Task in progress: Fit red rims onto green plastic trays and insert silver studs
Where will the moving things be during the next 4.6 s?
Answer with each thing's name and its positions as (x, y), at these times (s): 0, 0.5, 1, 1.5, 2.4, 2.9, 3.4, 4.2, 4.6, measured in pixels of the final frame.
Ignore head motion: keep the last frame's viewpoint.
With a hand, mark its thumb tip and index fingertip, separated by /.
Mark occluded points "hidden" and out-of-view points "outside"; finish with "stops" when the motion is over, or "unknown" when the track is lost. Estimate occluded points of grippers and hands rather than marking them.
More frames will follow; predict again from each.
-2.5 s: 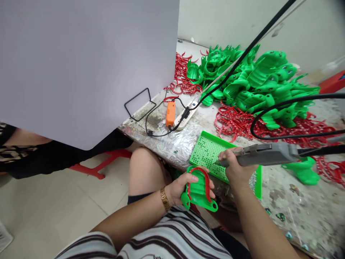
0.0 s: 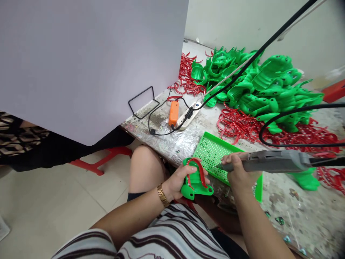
grey electric screwdriver: (267, 161) (263, 161) (271, 179) hidden hidden outside outside (342, 121) (342, 121)
curved green plastic tray: (196, 181) (196, 181) (203, 186) (204, 188) (208, 196) (187, 193) hidden hidden hidden
red U-shaped rim: (197, 161) (198, 161) (208, 164) (210, 166) (212, 172) hidden hidden hidden hidden
curved green plastic tray: (305, 178) (305, 178) (305, 178) (305, 178) (305, 178) (305, 178) (305, 178) (279, 204) (193, 161)
left hand: (196, 169)/(202, 163) (197, 169)/(203, 163) (204, 179)/(216, 163) (206, 184)/(220, 166) (212, 183)/(217, 178) (189, 183)/(191, 190) unknown

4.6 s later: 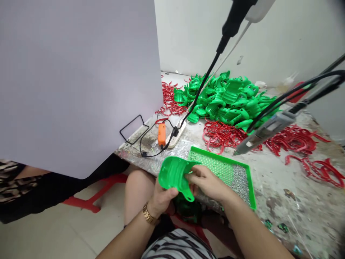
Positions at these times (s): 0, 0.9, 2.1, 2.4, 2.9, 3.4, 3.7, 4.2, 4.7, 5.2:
grey electric screwdriver: (265, 132) (265, 132) (265, 132) (265, 132) (265, 132) (265, 141) (254, 154) (250, 159) (247, 160) (256, 164)
curved green plastic tray: (176, 176) (174, 178) (191, 200) (192, 200) (194, 199) (195, 203) (196, 203) (197, 201) (196, 200) (198, 204)
red U-shaped rim: hidden hidden (189, 177) (190, 177) (192, 178) (196, 181) (196, 180) (196, 179) (196, 179) (198, 181)
left hand: (176, 187)/(179, 167) (152, 162)/(175, 159) (177, 171)/(202, 174) (179, 172)/(203, 174) (188, 194)/(205, 180) (190, 195)/(207, 181) (192, 193)/(207, 181) (192, 192)/(208, 180) (191, 191)/(206, 180) (194, 195)/(208, 183)
right hand: (186, 176)/(188, 182) (213, 134)/(211, 133) (195, 179)/(199, 186) (197, 179)/(201, 188) (197, 180)/(201, 187) (249, 153)/(257, 137) (240, 168)/(237, 155) (228, 164)/(231, 161) (224, 164)/(229, 163) (230, 165)/(234, 165)

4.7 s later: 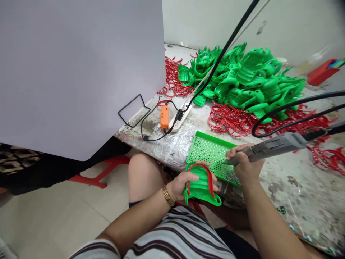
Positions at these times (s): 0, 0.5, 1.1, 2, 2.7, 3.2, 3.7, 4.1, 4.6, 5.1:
grey electric screwdriver: (268, 148) (282, 152) (301, 192) (292, 184) (273, 154) (263, 151) (260, 152) (286, 174) (286, 198) (285, 197)
curved green plastic tray: (201, 185) (203, 189) (212, 199) (212, 200) (205, 199) (203, 196) (201, 192) (201, 188) (201, 190) (201, 191)
red U-shaped rim: (203, 165) (205, 168) (215, 177) (215, 177) (208, 177) (206, 175) (203, 171) (201, 167) stops
left hand: (198, 178)/(214, 167) (201, 182)/(216, 169) (213, 195)/(225, 182) (214, 199)/(220, 178) (206, 194)/(215, 178) (204, 191)/(206, 177) (201, 185)/(208, 175) (201, 181)/(211, 179) (204, 184)/(205, 170) (205, 185)/(204, 170)
right hand: (236, 151)/(239, 149) (243, 153)/(247, 152) (328, 236)/(278, 184) (265, 185)/(259, 179) (235, 160)/(237, 154) (229, 155)/(233, 153) (226, 153)/(230, 153) (278, 182)/(265, 168) (286, 230)/(255, 191) (267, 205)/(254, 193)

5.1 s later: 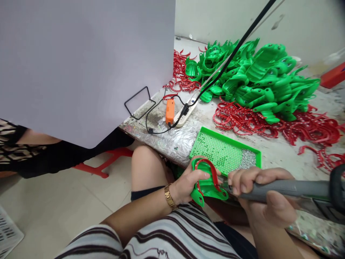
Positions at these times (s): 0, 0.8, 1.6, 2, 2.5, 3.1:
grey electric screwdriver: (291, 192) (276, 153) (264, 150) (291, 171) (289, 213) (290, 216)
left hand: (210, 177)/(208, 164) (203, 177)/(203, 165) (202, 172)/(205, 165) (204, 166)/(211, 171) (206, 167)/(212, 165) (209, 169)/(213, 165)
right hand: (276, 197)/(262, 185) (236, 155)/(239, 151) (229, 150)/(233, 150) (295, 180)/(273, 163) outside/(277, 204) unknown

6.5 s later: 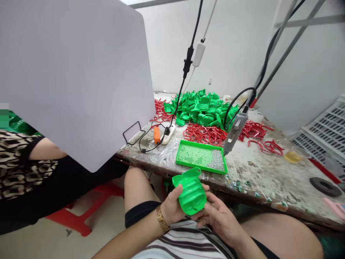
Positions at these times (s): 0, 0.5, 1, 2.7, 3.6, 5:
curved green plastic tray: (190, 192) (181, 193) (183, 172) (192, 175) (191, 169) (196, 182)
red U-shaped rim: hidden hidden (248, 154) (241, 169) (202, 178) (198, 169)
left hand: (181, 184)/(203, 186) (166, 175)/(190, 181) (168, 160)/(188, 163) (178, 160)/(198, 162) (197, 185)/(198, 159) (186, 169)/(206, 168)

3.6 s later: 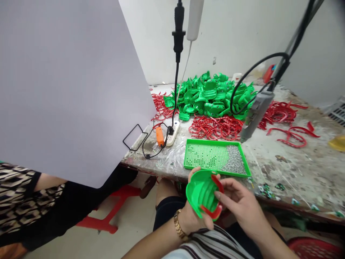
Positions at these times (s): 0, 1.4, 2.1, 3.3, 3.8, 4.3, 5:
grey electric screwdriver: (257, 115) (257, 115) (257, 115) (255, 118) (228, 132) (217, 133) (222, 130)
curved green plastic tray: (202, 193) (212, 210) (212, 211) (210, 204) (202, 196) (199, 192) (200, 192)
red U-shaped rim: (218, 198) (211, 188) (211, 188) (210, 183) (202, 177) (199, 174) (199, 174)
left hand: (213, 226)/(210, 172) (195, 195)/(223, 183) (195, 197)/(223, 184) (201, 194)/(217, 178) (195, 186)/(210, 175) (192, 183)/(206, 172) (193, 183)/(206, 171)
right hand: (217, 192)/(217, 187) (216, 190)/(219, 199) (216, 188)/(218, 198) (248, 126)/(257, 111) (212, 140)/(216, 145) (206, 141)/(209, 147) (210, 138)/(214, 142)

